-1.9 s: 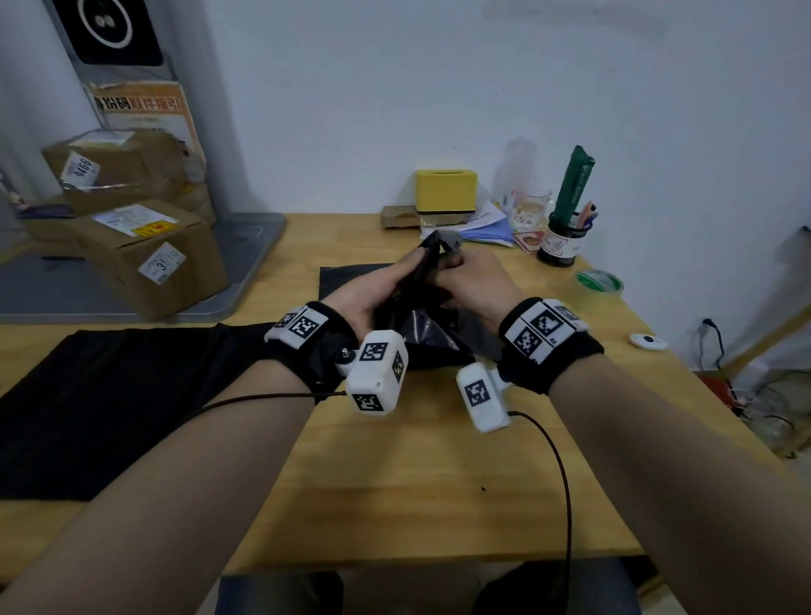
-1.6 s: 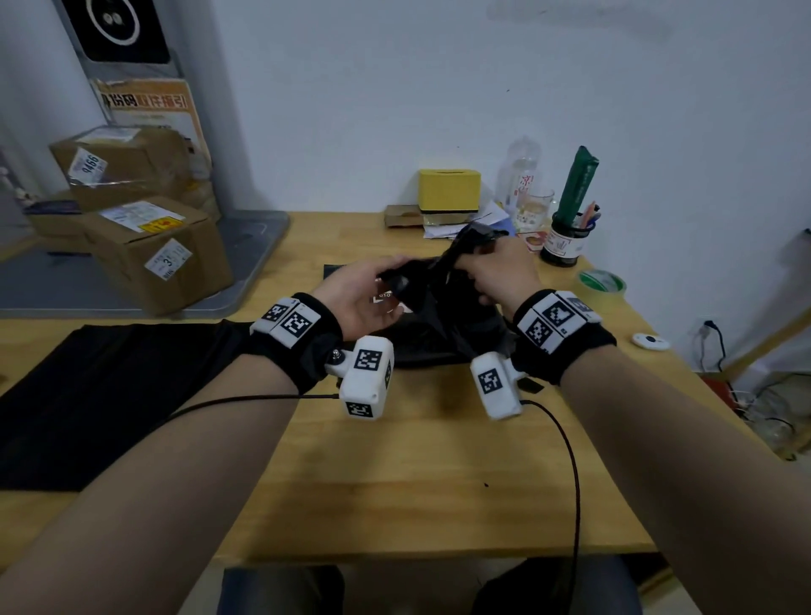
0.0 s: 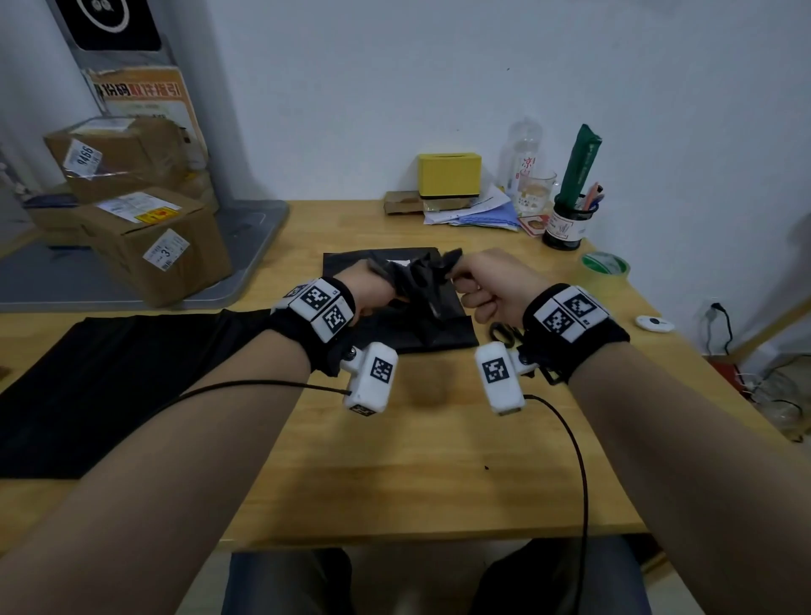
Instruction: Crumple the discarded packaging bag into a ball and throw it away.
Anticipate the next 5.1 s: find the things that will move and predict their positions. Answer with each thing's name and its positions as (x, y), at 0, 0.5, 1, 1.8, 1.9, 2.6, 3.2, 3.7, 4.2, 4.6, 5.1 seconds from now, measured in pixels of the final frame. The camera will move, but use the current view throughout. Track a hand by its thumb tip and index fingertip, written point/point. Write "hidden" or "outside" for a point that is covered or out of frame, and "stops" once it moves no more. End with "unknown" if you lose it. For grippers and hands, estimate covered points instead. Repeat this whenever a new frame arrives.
crumpled black plastic packaging bag: (418, 281) (402, 295) (430, 259) (469, 276) (469, 278) (441, 267) (360, 282) (365, 295) (362, 219) (347, 276) (323, 291)
black mailer parcel with white label: (398, 304) (398, 304) (398, 304) (398, 304) (398, 304) (398, 304) (398, 304) (392, 293) (399, 247) (375, 257) (375, 257)
left hand: (399, 291)/(397, 287) (406, 287)/(409, 296) (420, 254)/(421, 284) (469, 272)/(454, 282) (471, 273)/(455, 284) (432, 267)/(421, 279) (363, 271)/(352, 286) (367, 274)/(363, 293) (359, 209)/(371, 226) (346, 255)/(347, 270) (321, 274)/(330, 284)
right hand: (444, 276)/(458, 273) (410, 295)/(430, 301) (440, 277)/(453, 284) (534, 291)/(549, 296) (523, 298)/(543, 300) (469, 249)/(465, 257) (441, 273)/(446, 283) (437, 314)/(456, 315) (442, 245)/(438, 248) (405, 291)/(414, 293) (381, 332)/(384, 327)

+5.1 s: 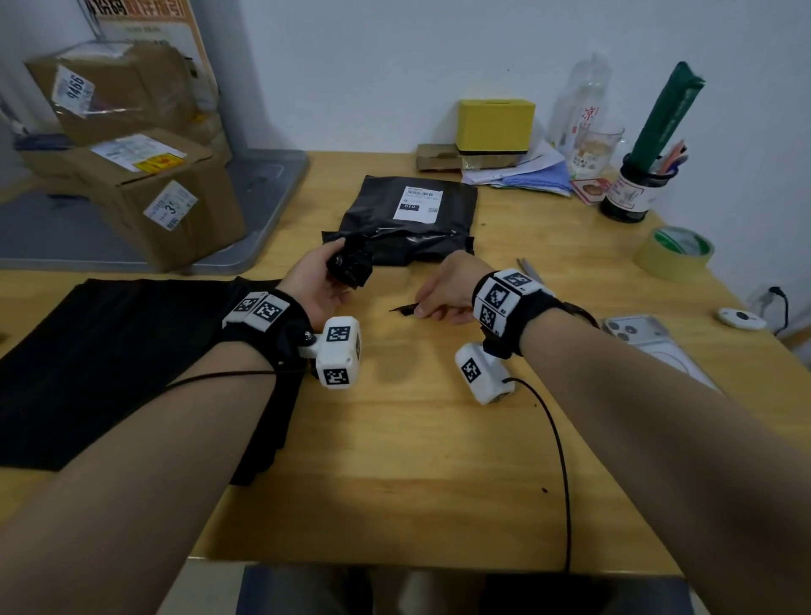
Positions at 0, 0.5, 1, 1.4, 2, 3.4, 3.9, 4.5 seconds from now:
crumpled black plastic packaging bag: (351, 262) (369, 276) (432, 304) (438, 317) (445, 330) (440, 360) (441, 360) (764, 419)
left hand: (349, 242)/(359, 253) (367, 252)/(374, 264) (420, 288)/(417, 297) (418, 282)/(424, 303) (437, 322)/(428, 309) (442, 355)/(426, 344) (432, 364)/(423, 350) (734, 395)/(718, 376)
right hand: (416, 313)/(419, 307) (412, 317)/(417, 324) (426, 286)/(438, 288) (440, 313)/(450, 317) (457, 296)/(466, 309) (452, 359)/(471, 347) (441, 358)/(456, 353) (772, 412)/(768, 428)

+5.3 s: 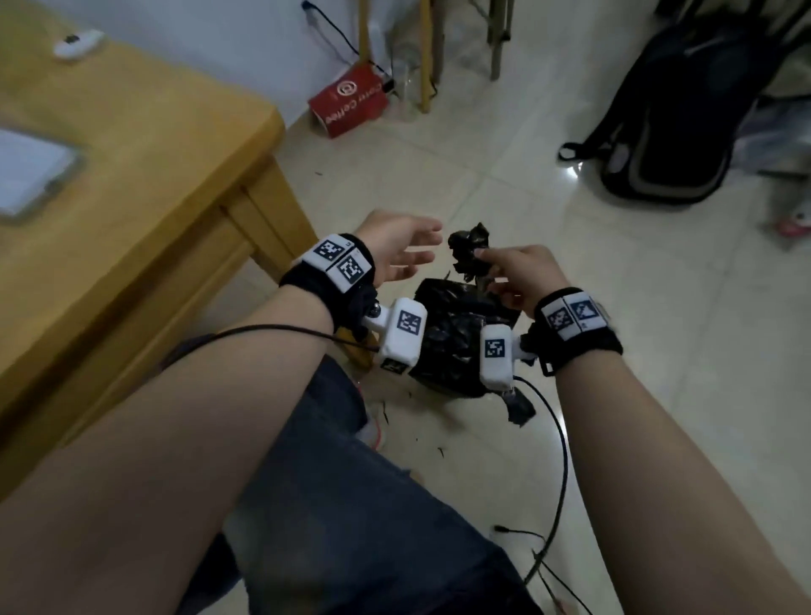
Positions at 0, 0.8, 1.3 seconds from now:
left hand: (433, 223)/(440, 227) (400, 301)/(409, 300) (395, 308)/(403, 308)
right hand: (476, 255)/(481, 264) (451, 326)/(447, 337) (450, 325)/(444, 328)

